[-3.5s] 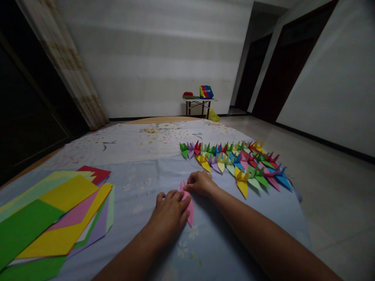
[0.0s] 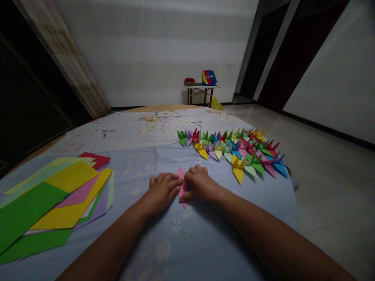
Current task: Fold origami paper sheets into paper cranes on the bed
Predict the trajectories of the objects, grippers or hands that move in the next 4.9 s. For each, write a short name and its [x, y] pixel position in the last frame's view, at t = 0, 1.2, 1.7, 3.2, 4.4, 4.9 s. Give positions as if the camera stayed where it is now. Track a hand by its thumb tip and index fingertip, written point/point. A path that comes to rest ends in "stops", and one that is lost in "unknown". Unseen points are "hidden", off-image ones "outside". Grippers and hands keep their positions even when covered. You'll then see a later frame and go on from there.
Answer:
left hand: [179, 189]/[185, 182] [181, 195]/[186, 180] [181, 194]/[186, 180] [174, 195]/[181, 182] [180, 184]/[180, 183] [179, 181]/[179, 184]
right hand: [178, 202]/[187, 187] [189, 184]/[189, 182] [189, 189]/[190, 184] [184, 190]/[182, 186] [184, 180]/[187, 182] [184, 178]/[188, 182]

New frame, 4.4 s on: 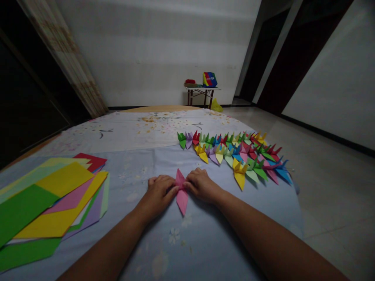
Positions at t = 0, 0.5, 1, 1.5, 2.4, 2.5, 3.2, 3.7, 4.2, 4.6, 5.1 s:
pink folded origami paper: [181, 192] [181, 191] [181, 191] [182, 193] [182, 193] [182, 194] [182, 194] [182, 192] [183, 192] [177, 181] [181, 190]
left hand: [179, 189]/[180, 189] [179, 187]/[178, 189] [178, 185]/[177, 190] [177, 186]/[174, 191] [176, 186]/[178, 178] [176, 186]/[178, 178] [175, 187]/[177, 179] [175, 186]/[176, 181] [179, 186]/[179, 189] [180, 179]/[178, 183] [177, 181]/[177, 184]
right hand: [184, 185]/[187, 187] [184, 183]/[188, 187] [183, 184]/[188, 188] [182, 183]/[188, 187] [182, 184]/[183, 178] [182, 184]/[182, 179] [182, 183]/[182, 180] [186, 178]/[187, 177] [182, 186]/[181, 181] [189, 185]/[178, 170] [185, 191]/[178, 187]

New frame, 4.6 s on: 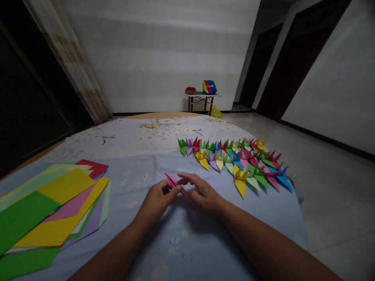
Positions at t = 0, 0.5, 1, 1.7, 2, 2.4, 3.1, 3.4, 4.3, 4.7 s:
pink folded origami paper: [178, 188] [181, 197] [183, 203] [184, 204] [181, 193] stops
left hand: [181, 186]/[179, 190] [178, 187]/[177, 191] [177, 200]/[183, 199] [180, 211]/[183, 205] [182, 202]/[182, 207] [181, 204]/[182, 205] [182, 195]/[178, 203] [182, 195]/[178, 203] [182, 195]/[179, 197] [180, 193]/[180, 197]
right hand: [189, 192]/[179, 176] [185, 198]/[179, 194] [188, 206]/[181, 203] [189, 205]/[183, 202] [187, 200]/[185, 199] [187, 199]/[187, 197] [185, 195]/[191, 199] [184, 193]/[190, 197] [185, 192]/[188, 195] [185, 189]/[190, 195]

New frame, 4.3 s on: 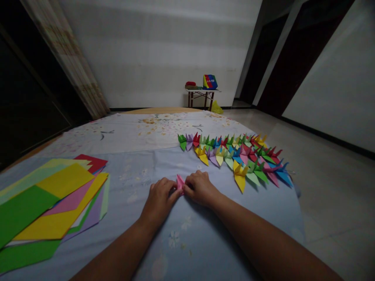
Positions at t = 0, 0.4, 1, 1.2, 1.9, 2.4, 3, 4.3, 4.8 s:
left hand: [181, 190]/[179, 192] [179, 188]/[180, 192] [179, 190]/[181, 187] [179, 191]/[181, 187] [190, 209]/[189, 193] [190, 210]/[187, 192] [190, 209]/[186, 192] [189, 210]/[187, 192] [189, 217]/[183, 194]
right hand: [184, 187]/[188, 190] [185, 185]/[189, 190] [183, 185]/[188, 188] [184, 186]/[186, 182] [185, 184]/[187, 183] [184, 184]/[186, 183] [176, 181]/[185, 179] [177, 179]/[187, 179] [183, 182]/[187, 183]

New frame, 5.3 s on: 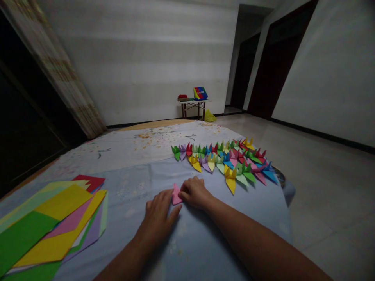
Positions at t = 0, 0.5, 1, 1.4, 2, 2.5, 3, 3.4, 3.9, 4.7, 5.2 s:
pink folded origami paper: [176, 195] [175, 185] [168, 184] [172, 184] [171, 185] [170, 184] [170, 185] [167, 186] [167, 188] [171, 185] [173, 184]
left hand: [178, 206]/[176, 192] [170, 190]/[171, 185] [169, 188]/[164, 181] [171, 189]/[172, 185] [174, 191]/[169, 184] [171, 188]/[169, 181] [172, 190]/[169, 182] [172, 193]/[167, 183] [173, 194]/[166, 183] [174, 195]/[172, 189] [173, 195]/[172, 192]
right hand: [179, 195]/[183, 193] [178, 184]/[181, 186] [175, 189]/[178, 185] [176, 188]/[177, 187] [176, 189]/[176, 188] [173, 195]/[174, 185] [176, 189]/[175, 180] [176, 192]/[174, 184] [178, 191]/[174, 189] [175, 190]/[177, 189] [175, 190]/[177, 189]

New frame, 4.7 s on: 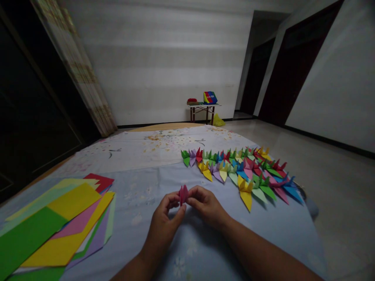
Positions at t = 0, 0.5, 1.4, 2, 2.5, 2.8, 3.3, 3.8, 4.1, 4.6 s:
pink folded origami paper: [183, 194] [184, 193] [186, 201] [187, 203] stops
left hand: [186, 206]/[183, 199] [184, 206]/[183, 202] [185, 208]/[182, 207] [189, 221]/[190, 215] [193, 229]/[190, 212] [193, 230]/[190, 213] [193, 229]/[190, 212] [193, 229]/[190, 214] [192, 229]/[190, 213] [192, 236]/[190, 213]
right hand: [186, 200]/[188, 199] [187, 201]/[189, 198] [190, 203]/[192, 210] [189, 206]/[193, 201] [188, 203]/[192, 202] [189, 193]/[193, 193] [182, 200]/[190, 194] [187, 189]/[193, 188] [187, 197]/[194, 194] [187, 201]/[194, 199]

